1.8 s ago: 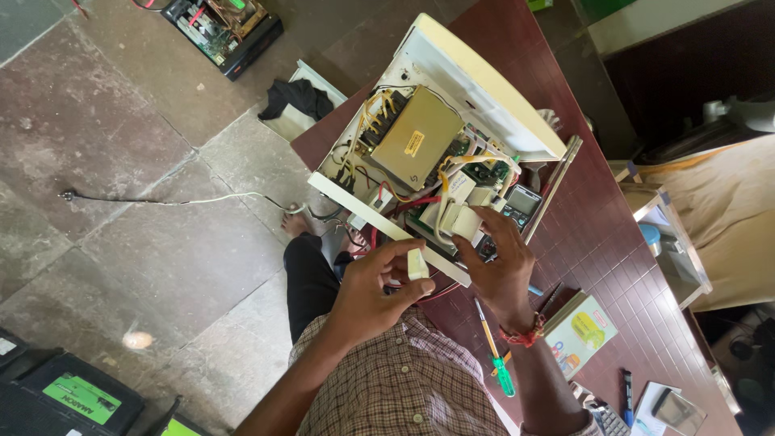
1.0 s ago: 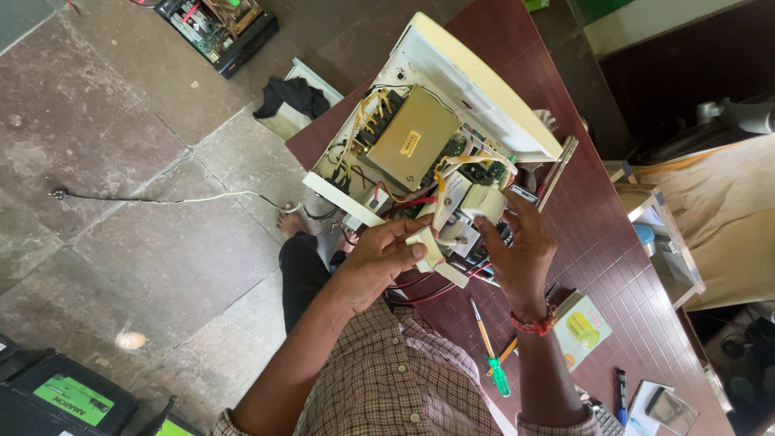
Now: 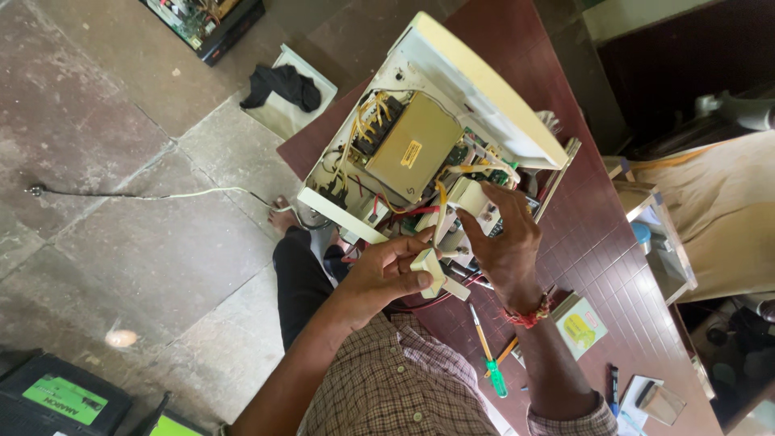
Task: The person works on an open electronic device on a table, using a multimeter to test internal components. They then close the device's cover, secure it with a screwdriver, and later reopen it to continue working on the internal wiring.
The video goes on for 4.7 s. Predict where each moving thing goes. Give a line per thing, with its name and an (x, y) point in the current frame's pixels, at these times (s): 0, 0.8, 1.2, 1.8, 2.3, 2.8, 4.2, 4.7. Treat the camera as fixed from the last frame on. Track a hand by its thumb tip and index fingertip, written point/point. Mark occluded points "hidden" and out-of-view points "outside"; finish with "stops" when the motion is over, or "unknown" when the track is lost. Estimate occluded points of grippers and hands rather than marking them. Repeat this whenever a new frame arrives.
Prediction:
small white plastic cap: (427, 271) (422, 262) (421, 263) (422, 263) (422, 265) (432, 270) (416, 301) (414, 307)
white plastic block with black end: (467, 197) (574, 232) (558, 242) (451, 154) (426, 132) (435, 126) (446, 304) (439, 309)
left hand: (425, 277)/(433, 254) (421, 267)/(428, 245) (421, 267)/(427, 243) (423, 270)/(427, 240) (422, 269)/(426, 249) (430, 278)/(435, 249) (425, 333)/(422, 280) (421, 333)/(424, 282)
right hand: (460, 213)/(485, 186) (585, 245)/(582, 232) (572, 254)/(561, 232) (446, 173)/(475, 135) (425, 152)/(444, 113) (430, 147)/(451, 104) (448, 327)/(460, 282) (440, 330)/(452, 288)

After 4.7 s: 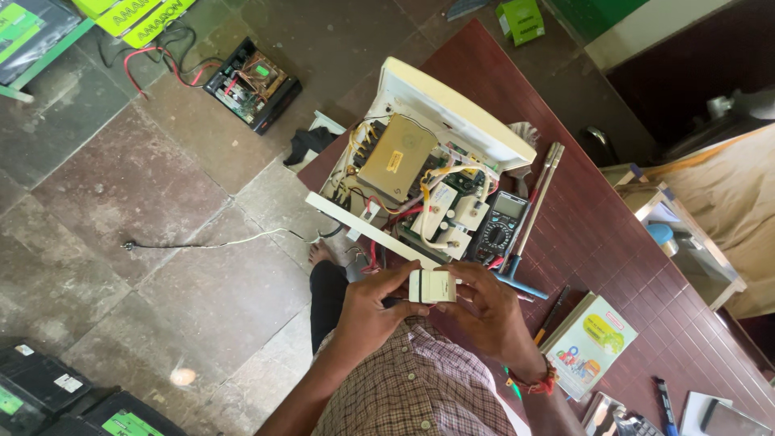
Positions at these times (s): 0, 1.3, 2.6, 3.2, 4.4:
black digital multimeter: (499, 228) (499, 228) (499, 228) (523, 231) (593, 283)
left hand: (426, 310)/(421, 262) (439, 250)/(436, 234) (431, 259)/(426, 253) (408, 247)/(404, 245) (453, 294)/(450, 293)
right hand: (442, 306)/(446, 265) (700, 212)/(706, 225) (683, 217)/(673, 224) (493, 248)/(553, 228) (541, 211)/(566, 194)

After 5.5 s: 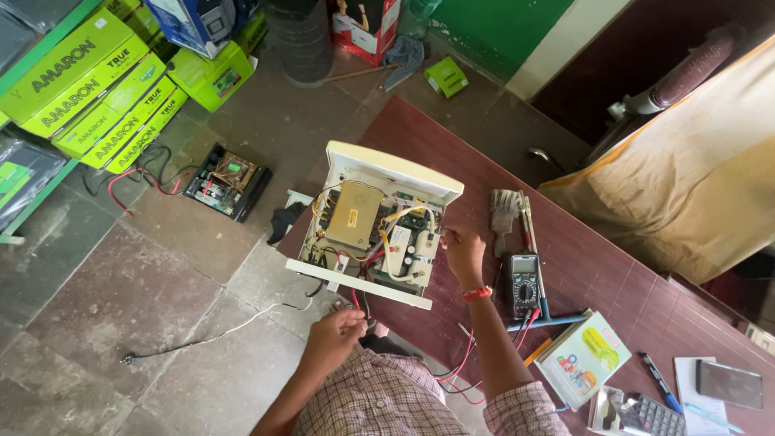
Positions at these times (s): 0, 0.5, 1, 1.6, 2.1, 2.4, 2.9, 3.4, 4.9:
cream inverter cover with blue writing: (289, 236) (289, 236) (289, 236) (289, 236) (289, 236) (289, 236) (289, 236) (289, 236) (261, 327)
left hand: (363, 324)/(361, 316) (359, 329)/(358, 317) (362, 361)/(362, 349) (360, 368)/(359, 356) (365, 365)/(361, 351) (368, 367)/(364, 357) (305, 373)/(304, 368) (289, 392)/(276, 394) (144, 341)/(188, 324)
right hand: (446, 231)/(444, 226) (439, 234)/(438, 232) (433, 236)/(433, 232) (448, 255)/(440, 234) (449, 257)/(437, 247) (457, 256)/(450, 245) (359, 372)/(352, 367) (281, 317)/(282, 317) (321, 314)/(314, 308)

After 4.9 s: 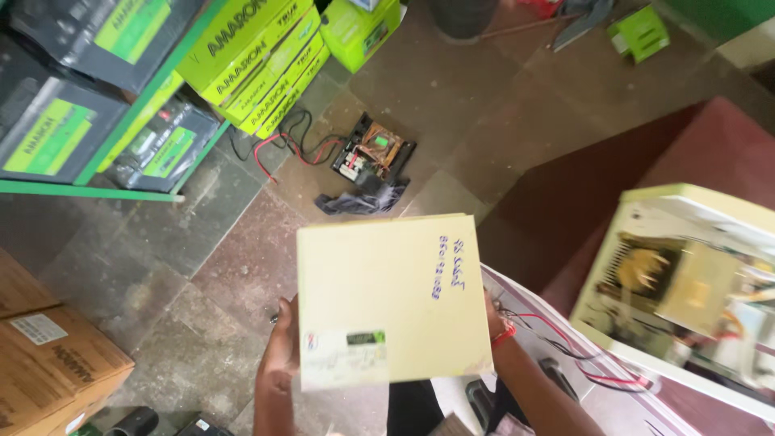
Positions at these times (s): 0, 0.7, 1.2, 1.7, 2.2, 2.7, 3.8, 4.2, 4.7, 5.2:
cream inverter cover with blue writing: (392, 300) (464, 379) (739, 343) (538, 268) (522, 266) (518, 286) (509, 270) (509, 273) (503, 279) (510, 268)
left hand: (284, 304)/(319, 286) (352, 426)/(359, 344) outside/(640, 366) (458, 266)/(440, 226) (458, 225)/(454, 222) (452, 244)/(442, 232) (455, 206)/(442, 177) (450, 202)/(440, 197) (426, 216)/(419, 216) (419, 213)/(411, 223)
right hand: (462, 298)/(449, 287) (593, 396)/(572, 336) outside/(768, 346) (653, 310)/(612, 284) (654, 298)/(606, 279) (636, 307)/(597, 290) (615, 289)/(584, 270) (617, 280)/(590, 260) (623, 280)/(607, 259) (629, 278)/(611, 259)

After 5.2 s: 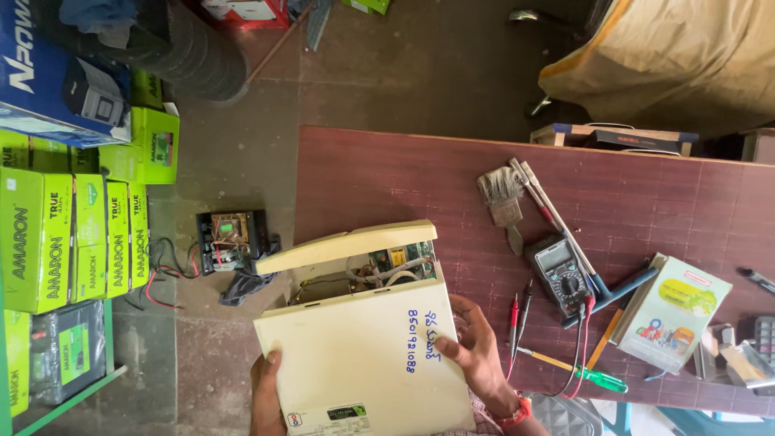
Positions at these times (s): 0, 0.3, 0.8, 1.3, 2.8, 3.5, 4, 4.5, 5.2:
cream inverter cover with blue writing: (363, 363) (368, 351) (378, 341) (381, 329) (372, 288) (371, 296) (370, 310) (365, 291) (355, 292)
cream inverter chassis with wiring: (351, 260) (351, 260) (351, 260) (351, 260) (351, 260) (345, 242) (348, 249) (336, 231) (332, 227)
left hand: (276, 349)/(292, 339) (277, 330)/(291, 319) (284, 314)/(304, 307) (283, 310)/(302, 304) (269, 284)/(286, 289) (265, 280)/(289, 290) (264, 294)/(286, 309) (273, 298)/(261, 298) (291, 328)/(247, 321)
right hand: (438, 341)/(448, 301) (439, 323)/(448, 290) (443, 308)/(448, 289) (446, 313)/(441, 299) (431, 280)/(423, 281) (429, 286)/(409, 288) (430, 292)/(414, 297) (394, 303)/(423, 266) (441, 309)/(439, 304)

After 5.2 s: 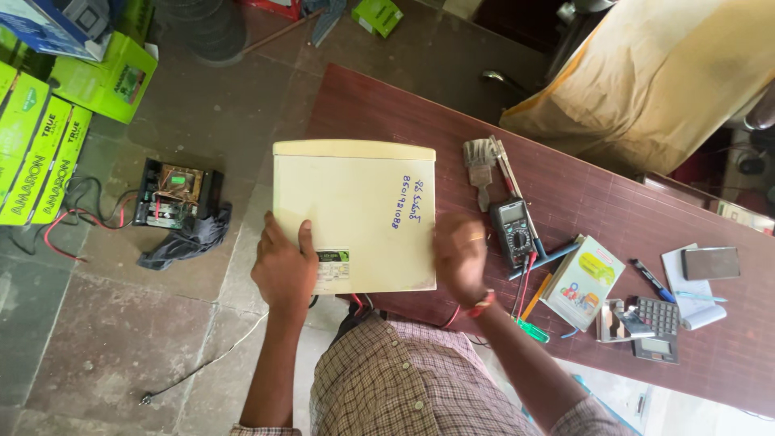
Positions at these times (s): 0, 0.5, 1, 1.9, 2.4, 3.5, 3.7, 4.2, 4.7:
black digital multimeter: (515, 231) (524, 228) (616, 219) (639, 213) stops
cream inverter cover with blue writing: (356, 223) (353, 213) (337, 189) (359, 163) stops
cream inverter chassis with wiring: (354, 150) (359, 140) (349, 116) (366, 88) stops
left hand: (308, 223)/(266, 213) (305, 213)/(274, 204) (316, 223)/(287, 209) (460, 244)/(454, 233) (455, 217)/(445, 188) (447, 219)/(441, 190) stops
right hand: (437, 233)/(438, 225) (509, 250)/(544, 222) (604, 239)/(638, 216) (511, 202)/(508, 196) (443, 212)/(438, 205) stops

